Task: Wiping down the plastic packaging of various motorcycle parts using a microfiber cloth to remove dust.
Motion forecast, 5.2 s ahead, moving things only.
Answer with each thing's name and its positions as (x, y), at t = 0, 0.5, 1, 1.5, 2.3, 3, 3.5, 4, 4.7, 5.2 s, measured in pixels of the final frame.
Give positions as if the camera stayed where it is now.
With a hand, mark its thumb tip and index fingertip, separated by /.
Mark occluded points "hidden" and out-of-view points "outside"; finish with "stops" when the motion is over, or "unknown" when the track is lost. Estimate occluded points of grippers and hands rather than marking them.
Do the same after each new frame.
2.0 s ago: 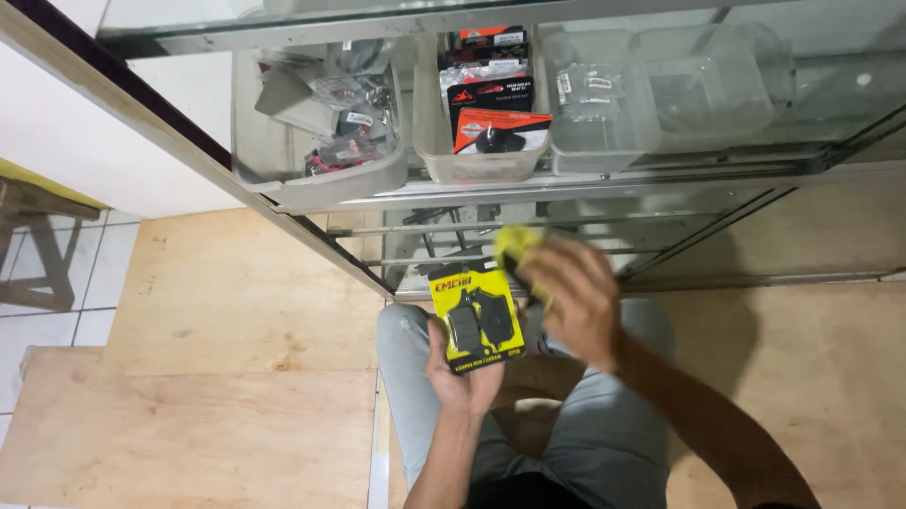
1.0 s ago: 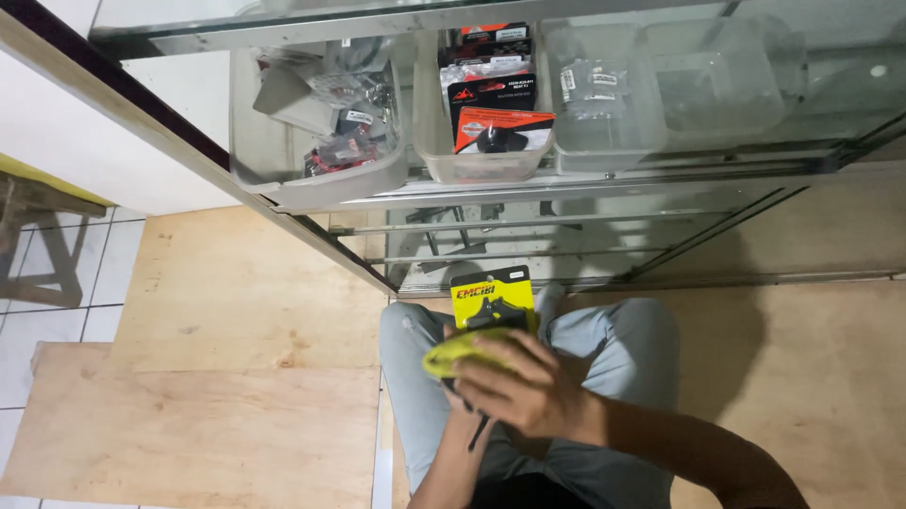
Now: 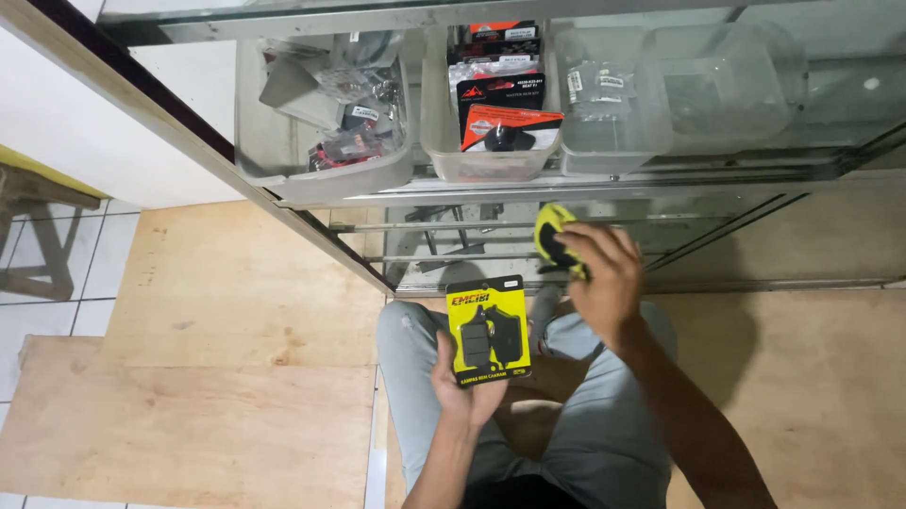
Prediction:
yellow brake pad package: (488, 331) (467, 301) (472, 300) (476, 297) (488, 303) (490, 323) (489, 325) (487, 321) (474, 313) (488, 313)
yellow and black microfiber cloth: (558, 240) (487, 376) (485, 370) (483, 333) (475, 332) (541, 249) (544, 247) (535, 270) (561, 282) (542, 278)
left hand: (440, 332)/(487, 307) (421, 312)/(462, 293) (427, 313)/(470, 299) (431, 312)/(473, 299) (438, 319)/(475, 318) (447, 324)/(490, 301) (443, 327)/(487, 303) (438, 323)/(483, 299) (424, 318)/(464, 289) (432, 311)/(476, 287)
right hand: (574, 257)/(555, 242) (521, 399)/(487, 378) (516, 392)/(483, 375) (506, 360)/(482, 345) (500, 348)/(484, 351) (561, 263)/(537, 255) (562, 262)/(542, 253) (552, 289)/(538, 275) (576, 315)/(554, 294) (559, 297)/(543, 292)

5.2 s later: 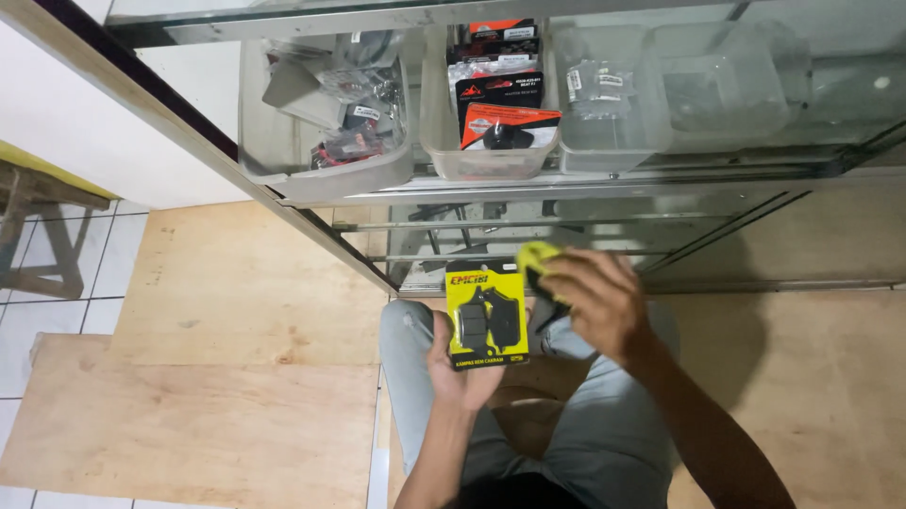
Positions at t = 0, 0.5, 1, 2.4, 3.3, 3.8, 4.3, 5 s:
yellow brake pad package: (487, 314) (498, 332) (502, 337) (488, 297) (535, 354) (466, 307) (476, 324) (486, 323)
yellow and black microfiber cloth: (539, 279) (507, 292) (516, 267) (500, 348) (606, 393) (567, 311) (557, 302) (493, 366)
left hand: (432, 312)/(475, 288) (441, 329)/(496, 313) (442, 332)/(506, 319) (439, 310)/(487, 298) (458, 341)/(500, 284) (434, 304)/(462, 260) (394, 326)/(447, 271) (404, 321)/(466, 277)
right hand: (557, 297)/(541, 292) (530, 304)/(517, 301) (535, 289)/(518, 280) (531, 368)/(495, 348) (564, 401)/(543, 352) (579, 353)/(566, 311) (568, 322)/(559, 300) (497, 400)/(489, 390)

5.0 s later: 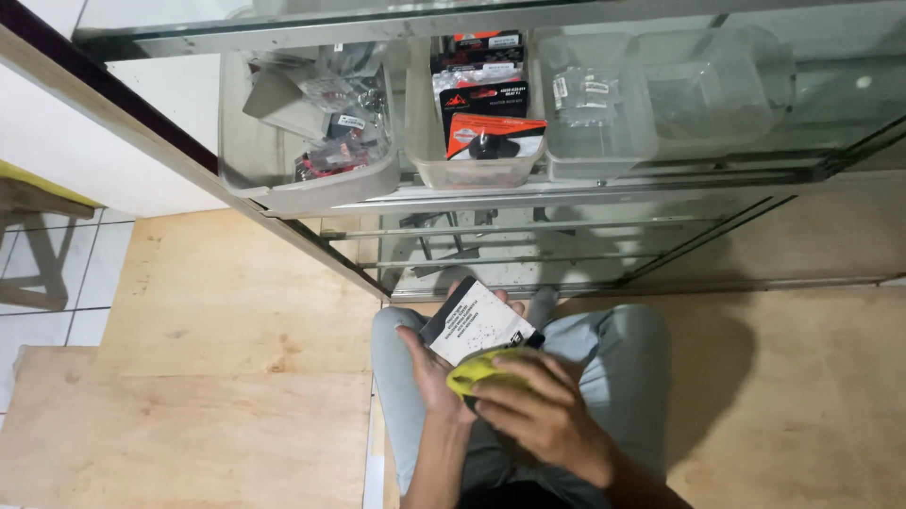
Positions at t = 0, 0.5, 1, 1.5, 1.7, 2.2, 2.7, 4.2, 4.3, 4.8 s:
yellow brake pad package: (477, 331) (491, 297) (486, 337) (494, 340) (492, 314) (505, 309) (513, 307) (463, 328) (461, 337) (465, 357)
yellow and black microfiber cloth: (484, 375) (471, 349) (519, 309) (559, 297) (472, 366) (472, 354) (481, 349) (491, 382) (515, 345) (481, 339)
left hand: (394, 329)/(456, 284) (411, 327)/(474, 284) (421, 323)/(481, 286) (410, 324)/(480, 284) (422, 315)/(485, 288) (433, 323)/(492, 317) (430, 331)/(506, 315) (391, 333)/(464, 288) (398, 335)/(467, 291) (424, 333)/(474, 303)
right hand: (488, 409)/(480, 399) (488, 382)/(482, 344) (529, 331)/(517, 310) (563, 317)/(555, 303) (488, 376)/(475, 374) (485, 370)/(476, 363) (488, 363)/(484, 355) (504, 395)/(493, 393) (515, 370)/(512, 364) (502, 357)/(481, 342)

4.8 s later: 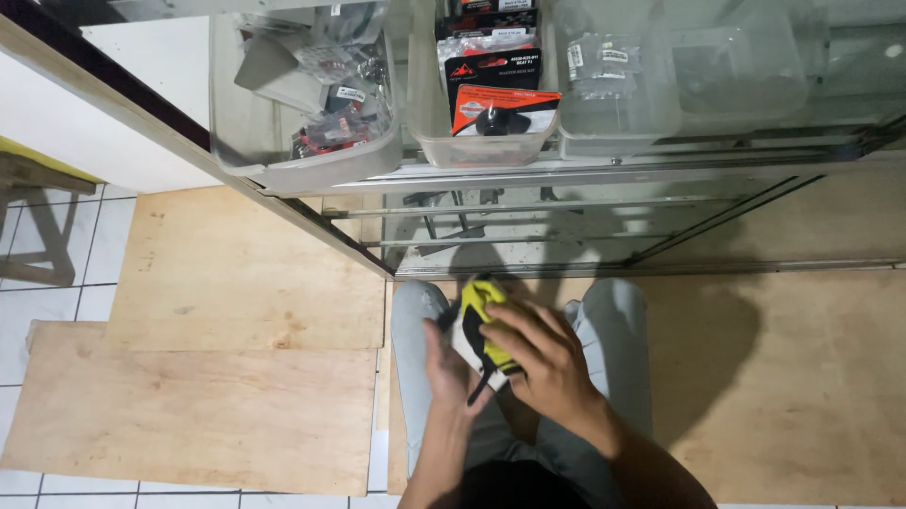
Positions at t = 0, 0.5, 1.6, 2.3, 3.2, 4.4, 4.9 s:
yellow brake pad package: (469, 344) (503, 306) (488, 339) (480, 317) (440, 318) (449, 326) (466, 334)
yellow and black microfiber cloth: (486, 325) (473, 350) (488, 335) (463, 371) (476, 369) (490, 352) (512, 319)
left hand: (427, 319)/(479, 288) (421, 322)/(490, 290) (414, 324)/(480, 303) (410, 312)/(469, 285) (378, 321)/(425, 273) (368, 330)/(444, 282) (391, 324)/(464, 293)
right hand: (507, 343)/(485, 329) (484, 375)/(471, 351) (508, 361)/(493, 341) (497, 384)/(477, 368) (487, 384)/(480, 379) (505, 372)/(492, 364) (516, 343)/(508, 335)

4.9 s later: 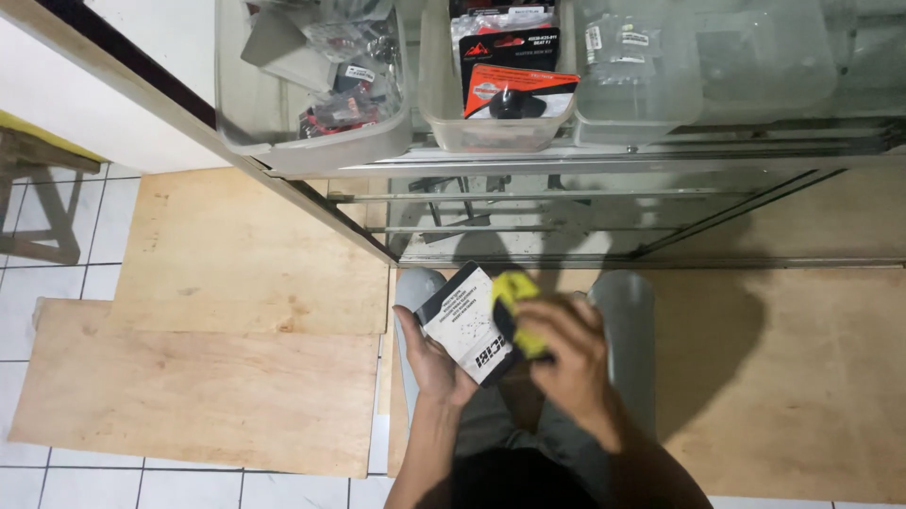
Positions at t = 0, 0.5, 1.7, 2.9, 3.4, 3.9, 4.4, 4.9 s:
yellow brake pad package: (470, 324) (482, 333) (480, 341) (481, 342) (481, 310) (464, 313) (511, 327) (516, 363)
yellow and black microfiber cloth: (518, 310) (527, 298) (501, 305) (496, 315) (488, 358) (492, 366) (560, 370) (573, 360)
left hand: (395, 313)/(469, 283) (419, 317)/(481, 303) (429, 312)/(486, 300) (431, 313)/(497, 304) (419, 316)/(478, 294) (399, 307)/(458, 271) (493, 381)/(525, 351) (449, 362)/(494, 299)
right hand: (522, 334)/(514, 326) (533, 325)/(522, 309) (511, 325)/(503, 316) (508, 353)/(495, 328) (514, 370)/(495, 362) (508, 372)/(497, 367) (588, 375)/(564, 276) (525, 378)/(522, 348)

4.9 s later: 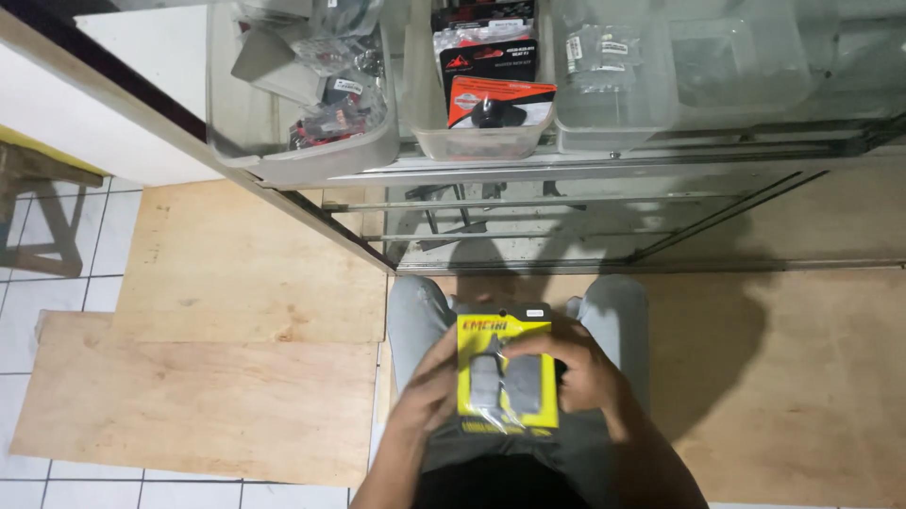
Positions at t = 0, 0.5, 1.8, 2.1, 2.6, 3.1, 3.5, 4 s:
yellow brake pad package: (505, 370) (487, 334) (460, 323) (471, 313) (481, 314) (494, 313) (518, 327) (508, 330)
yellow and black microfiber cloth: (562, 368) (532, 360) (556, 346) (492, 410) (489, 432) (501, 359) (488, 363) (490, 383)
left hand: (437, 370)/(482, 308) (427, 324)/(472, 284) (431, 311)/(452, 304) (432, 313)/(473, 294) (418, 314)/(467, 287) (442, 313)/(495, 316) (465, 314)/(497, 335) (464, 308)/(507, 288)
right hand: (516, 386)/(511, 355) (537, 356)/(524, 338) (570, 373)/(558, 334) (516, 430)/(494, 402) (513, 434)/(496, 412) (525, 395)/(516, 357) (510, 394)/(489, 362) (512, 414)/(487, 384)

